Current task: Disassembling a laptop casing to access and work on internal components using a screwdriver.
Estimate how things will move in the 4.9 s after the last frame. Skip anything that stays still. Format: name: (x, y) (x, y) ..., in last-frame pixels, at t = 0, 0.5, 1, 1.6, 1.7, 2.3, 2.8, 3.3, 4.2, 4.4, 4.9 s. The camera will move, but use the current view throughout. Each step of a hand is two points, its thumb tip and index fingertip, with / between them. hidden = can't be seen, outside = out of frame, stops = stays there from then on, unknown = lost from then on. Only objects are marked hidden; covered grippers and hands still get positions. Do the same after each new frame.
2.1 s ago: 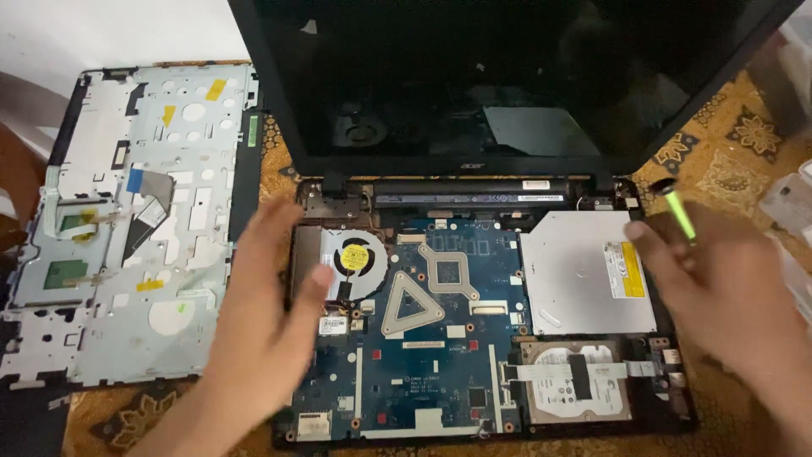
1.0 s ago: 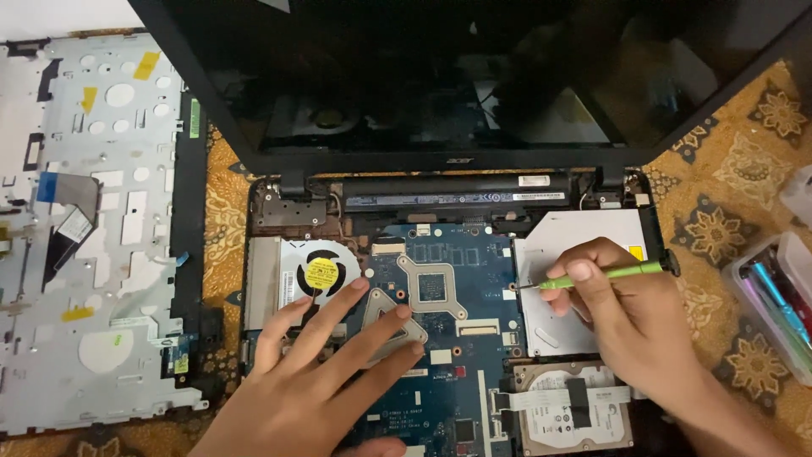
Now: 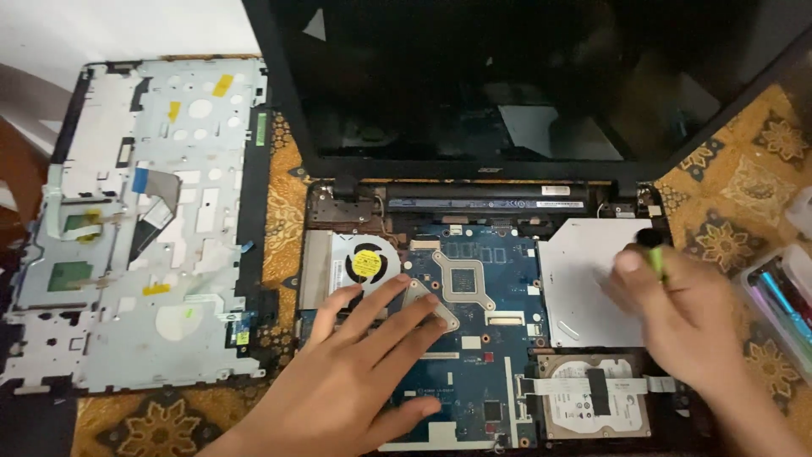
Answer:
green screwdriver: (656, 259) (567, 231) (570, 215) (590, 241) (590, 243) (713, 197) (631, 207) (630, 208) (615, 215) (632, 211) (636, 204)
left hand: (437, 398)/(450, 323) (440, 280)/(447, 228) (436, 254)/(437, 213) (445, 265)/(450, 223) (447, 265)/(450, 221) (386, 226)/(367, 197) (390, 237)/(379, 192) (386, 224)/(390, 192) (383, 230)/(386, 189) (385, 234)/(387, 190) (393, 218)/(386, 208)
right hand: (629, 258)/(641, 309) (549, 256)/(574, 263) (556, 251)/(579, 240) (562, 247)/(574, 237) (563, 248)/(570, 232) (688, 203)/(663, 204) (599, 228)/(636, 237) (600, 228)/(632, 240) (596, 237)/(604, 239) (605, 234)/(634, 242) (590, 225)/(603, 218)

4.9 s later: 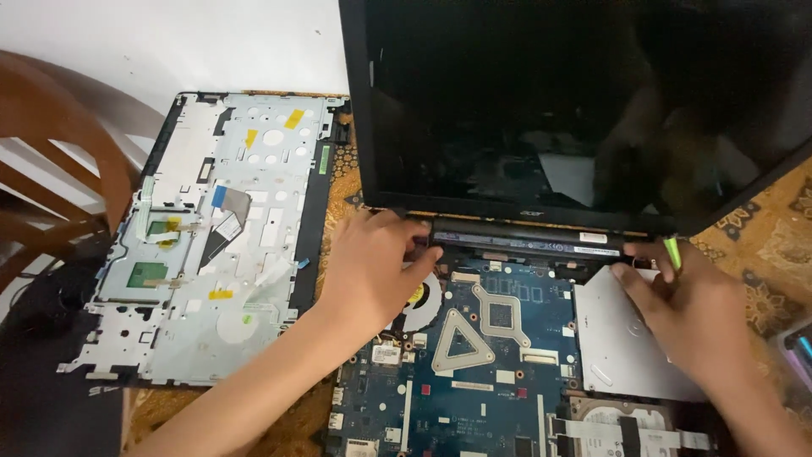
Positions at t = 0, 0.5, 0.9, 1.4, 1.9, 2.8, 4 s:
green screwdriver: (674, 255) (687, 259) (669, 311) (669, 320) (668, 325) (638, 324) (665, 327)
left hand: (436, 248)/(429, 239) (396, 241)/(405, 234) (481, 320)/(456, 256) (494, 314)/(459, 252) (467, 292)/(457, 248) (426, 266)/(435, 226) (432, 361)/(442, 327)
right hand: (626, 271)/(639, 266) (630, 272)/(664, 281) (622, 311)/(628, 275) (647, 315)/(626, 265) (644, 325)/(625, 264) (623, 329)/(625, 249) (635, 328)/(615, 307)

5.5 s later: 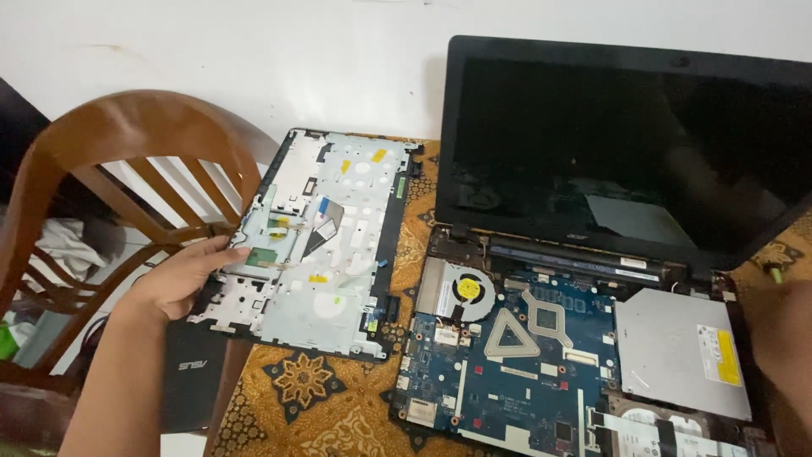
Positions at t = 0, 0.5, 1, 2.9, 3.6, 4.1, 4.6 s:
laptop top cover with keyboard: (315, 241) (264, 249) (131, 292) (634, 265) (636, 266) (624, 279) (592, 337)
left hand: (249, 248)/(235, 239) (179, 257)/(158, 235) (56, 322)/(70, 277) (390, 183)/(411, 216) (416, 213)/(430, 239) (410, 229)/(428, 249) (406, 288)/(416, 288)

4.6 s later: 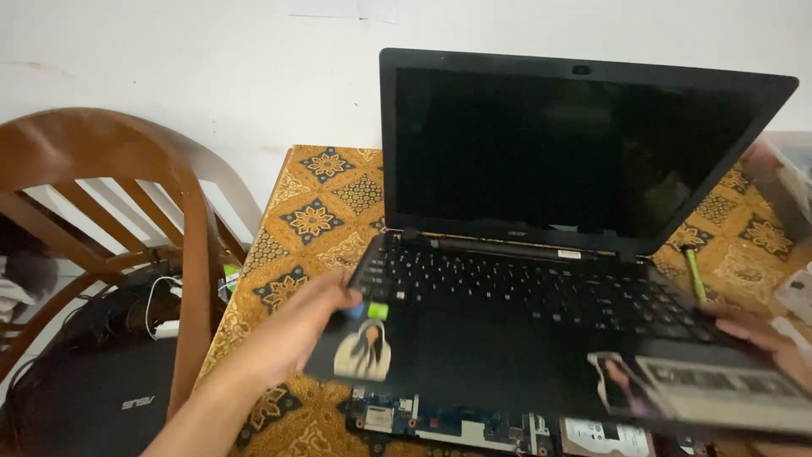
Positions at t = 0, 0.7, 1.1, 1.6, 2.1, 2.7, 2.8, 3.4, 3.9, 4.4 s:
laptop top cover with keyboard: (539, 328) (521, 386) (532, 373) (535, 333) (524, 354) (517, 344) (516, 345) (518, 349) (514, 357) (523, 355)
left hand: (360, 295)/(372, 294) (353, 365)/(353, 348) (344, 336)/(347, 348) (367, 304)/(363, 319) (363, 341)/(362, 328) (357, 333)/(359, 325) (357, 333)/(359, 326) (365, 329)/(344, 329) (317, 380)/(336, 363) outside/(377, 366)

